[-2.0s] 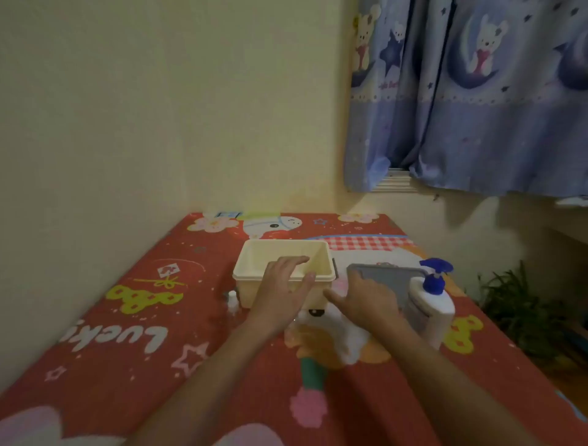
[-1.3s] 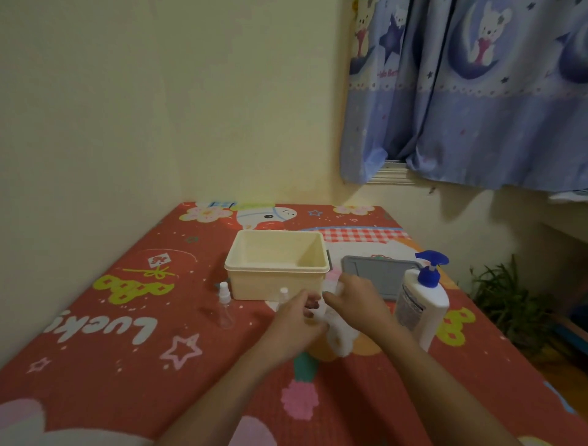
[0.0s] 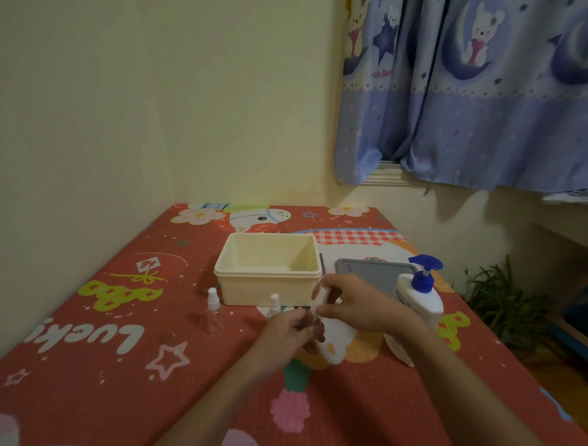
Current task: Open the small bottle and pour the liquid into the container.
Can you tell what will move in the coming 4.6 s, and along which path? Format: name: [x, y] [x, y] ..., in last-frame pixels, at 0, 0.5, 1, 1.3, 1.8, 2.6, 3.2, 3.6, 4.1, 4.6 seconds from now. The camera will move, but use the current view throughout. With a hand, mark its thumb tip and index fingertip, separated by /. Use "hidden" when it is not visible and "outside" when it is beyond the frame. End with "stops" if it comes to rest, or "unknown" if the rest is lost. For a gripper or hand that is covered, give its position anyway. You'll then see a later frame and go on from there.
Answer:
small clear bottle: [313, 320] [313, 325] [315, 327] [294, 318] [296, 289] [376, 276] [387, 270] [392, 270] [391, 278] [394, 274]
white spray cap with tube: [321, 297] [324, 299] [328, 306] [345, 287] [328, 354] [337, 353] stops
left hand: [320, 325]/[321, 329] [318, 332]/[320, 336] [321, 337]/[318, 341] [301, 331]/[303, 329] [306, 296]/[303, 284] [384, 285]/[381, 275] [392, 275]/[393, 255] [398, 273]/[401, 253] [396, 280]/[397, 277] [399, 276]/[399, 272]
right hand: [312, 306]/[312, 296] [305, 307]/[313, 299] [317, 313]/[318, 308] [339, 295]/[336, 286] [331, 358]/[324, 338] [428, 234]/[417, 260] [406, 254]/[410, 262] [408, 255]/[413, 260] [409, 262]/[405, 269] [412, 260]/[416, 261]

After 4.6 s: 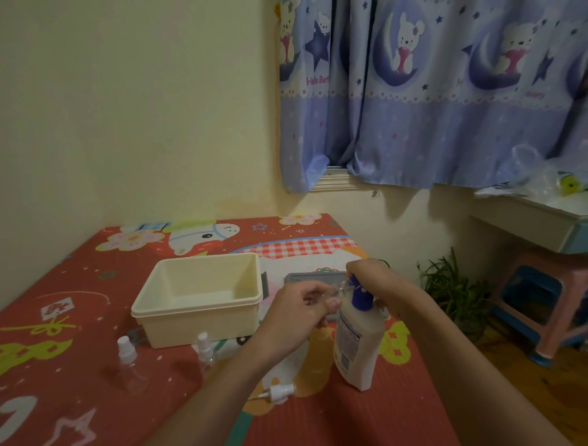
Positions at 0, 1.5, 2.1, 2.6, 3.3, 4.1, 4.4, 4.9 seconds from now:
left hand: [338, 297]/[338, 292] [340, 299]/[342, 291] [340, 303]/[343, 299] [339, 304]/[344, 303] [340, 298]/[342, 293] [338, 304]/[340, 298] [339, 300]/[340, 293] [340, 302]/[345, 297]
right hand: [353, 274]/[356, 277] [351, 272]/[347, 281] [351, 276]/[345, 285] [348, 280]/[342, 285] [351, 275]/[355, 277] [349, 275]/[346, 282] [352, 271]/[350, 279] [353, 271]/[352, 280]

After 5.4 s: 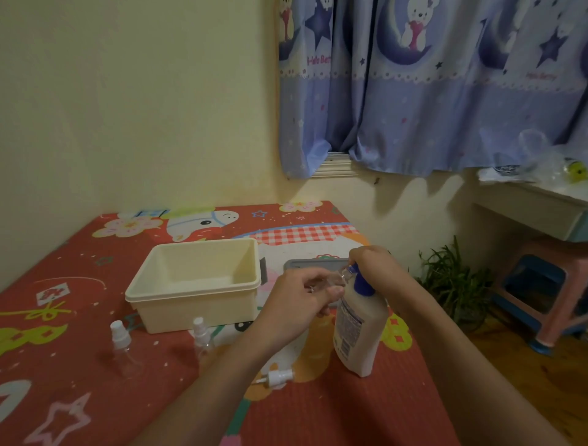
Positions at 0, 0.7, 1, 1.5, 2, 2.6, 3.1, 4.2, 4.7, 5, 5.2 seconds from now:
small clear bottle: [334, 281] [336, 282] [336, 280] [338, 281] [332, 284] [319, 272] [290, 268] [240, 281] [236, 297] [236, 304] [238, 308]
white spray cap with tube: [277, 376] [277, 376] [277, 376] [277, 376] [277, 376] [277, 376] [277, 376] [270, 381] [282, 321] [275, 294] [286, 260]
left hand: [339, 287]/[345, 282] [341, 290]/[347, 285] [340, 288]/[345, 283] [341, 288]/[345, 282] [341, 294]/[337, 282] [332, 283]/[326, 270] [302, 278]/[294, 269] [255, 288]/[244, 279] [249, 305]/[240, 295] [249, 315]/[241, 302] [251, 319]/[244, 293]
right hand: [353, 258]/[351, 267] [354, 265]/[359, 267] [352, 256]/[352, 267] [353, 254]/[353, 264] [353, 255]/[348, 265] [353, 237]/[347, 250] [353, 201]/[343, 209] [270, 379]/[269, 358] [270, 332]/[273, 320] [272, 299]/[275, 303] [276, 259]/[283, 272]

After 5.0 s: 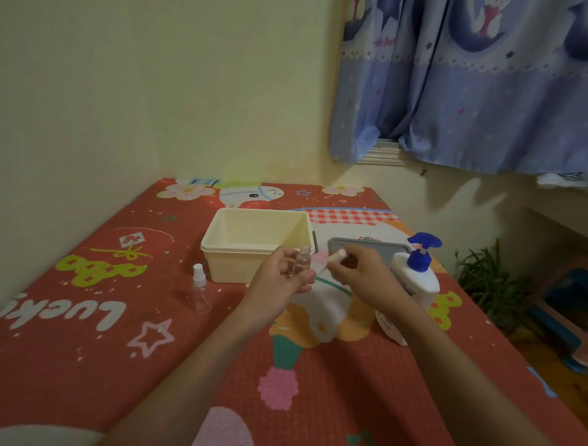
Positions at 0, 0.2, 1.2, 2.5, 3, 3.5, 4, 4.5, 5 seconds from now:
small clear bottle: [301, 262] [303, 265] [306, 268] [311, 272] [318, 278] [312, 273] [311, 270] [312, 269] [308, 256]
white spray cap with tube: [335, 258] [352, 228] [319, 242] [324, 250] [330, 253] [323, 251] [322, 249] [325, 249] [323, 231]
left hand: [312, 272]/[306, 261] [313, 276]/[310, 253] [317, 275]/[312, 250] [316, 281]/[319, 258] [323, 285]/[324, 259] [318, 279]/[315, 253] [317, 273]/[316, 257] [318, 274]/[314, 261] [315, 260]/[298, 248]
right hand: [331, 262]/[333, 267] [343, 226]/[345, 239] [316, 241]/[316, 250] [316, 253]/[314, 253] [306, 253]/[330, 269] [316, 256]/[318, 249] [323, 252]/[314, 234] [318, 253]/[317, 247] [315, 232]/[319, 230]

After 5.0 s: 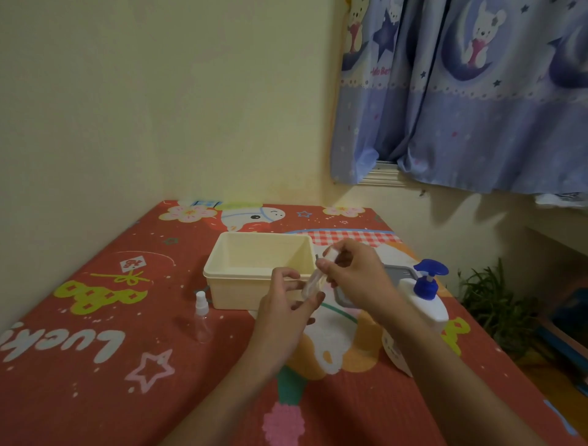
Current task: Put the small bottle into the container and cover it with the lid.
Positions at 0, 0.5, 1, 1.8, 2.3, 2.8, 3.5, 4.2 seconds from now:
small clear bottle: [313, 283] [291, 257] [290, 263] [290, 272] stops
white spray cap with tube: [328, 257] [297, 238] [294, 249] [291, 264] stops
small clear bottle: hidden [264, 329] [264, 329] [264, 329] [266, 325] [269, 316] [294, 296] [300, 300]
white spray cap with tube: [267, 307] [267, 307] [267, 307] [267, 307] [268, 307] [269, 294] [297, 273] [306, 274]
left hand: [320, 289]/[303, 276] [255, 302]/[258, 308] [237, 299]/[240, 301] [254, 291]/[250, 291] [289, 326]/[264, 305] [285, 317]/[273, 312] [309, 302]/[297, 285] [313, 302]/[309, 297]
right hand: [319, 259]/[324, 256] [293, 242]/[294, 237] [290, 263]/[285, 263] [293, 238]/[291, 244] [297, 255]/[294, 262] [306, 263]/[301, 269] [281, 280]/[302, 283] [301, 285]/[301, 264]

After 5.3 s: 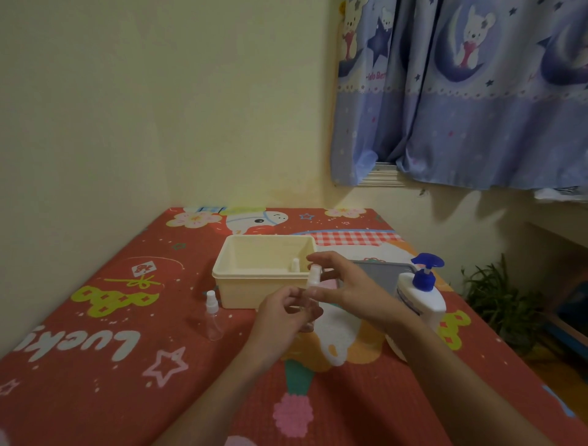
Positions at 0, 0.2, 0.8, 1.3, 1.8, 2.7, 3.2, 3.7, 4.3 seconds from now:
small clear bottle: [310, 303] [311, 305] [299, 311] [274, 280] [308, 289] [388, 276] [399, 269] [401, 270] [396, 277]
white spray cap with tube: [314, 275] [318, 275] [339, 254] [342, 314] [340, 351] [351, 348] stops
left hand: [321, 305]/[316, 297] [322, 307]/[318, 296] [305, 318]/[310, 308] [283, 281]/[281, 270] [313, 288]/[313, 276] [397, 282]/[396, 267] [407, 270]/[408, 256] [404, 271]/[406, 258] [404, 278]/[403, 266]
right hand: [307, 289]/[305, 260] [305, 288]/[309, 271] [336, 265]/[332, 243] [339, 311]/[331, 305] [340, 334]/[336, 322] [413, 250]/[402, 260] [412, 256]/[406, 263] [412, 256]/[404, 263] [412, 258]/[401, 267]

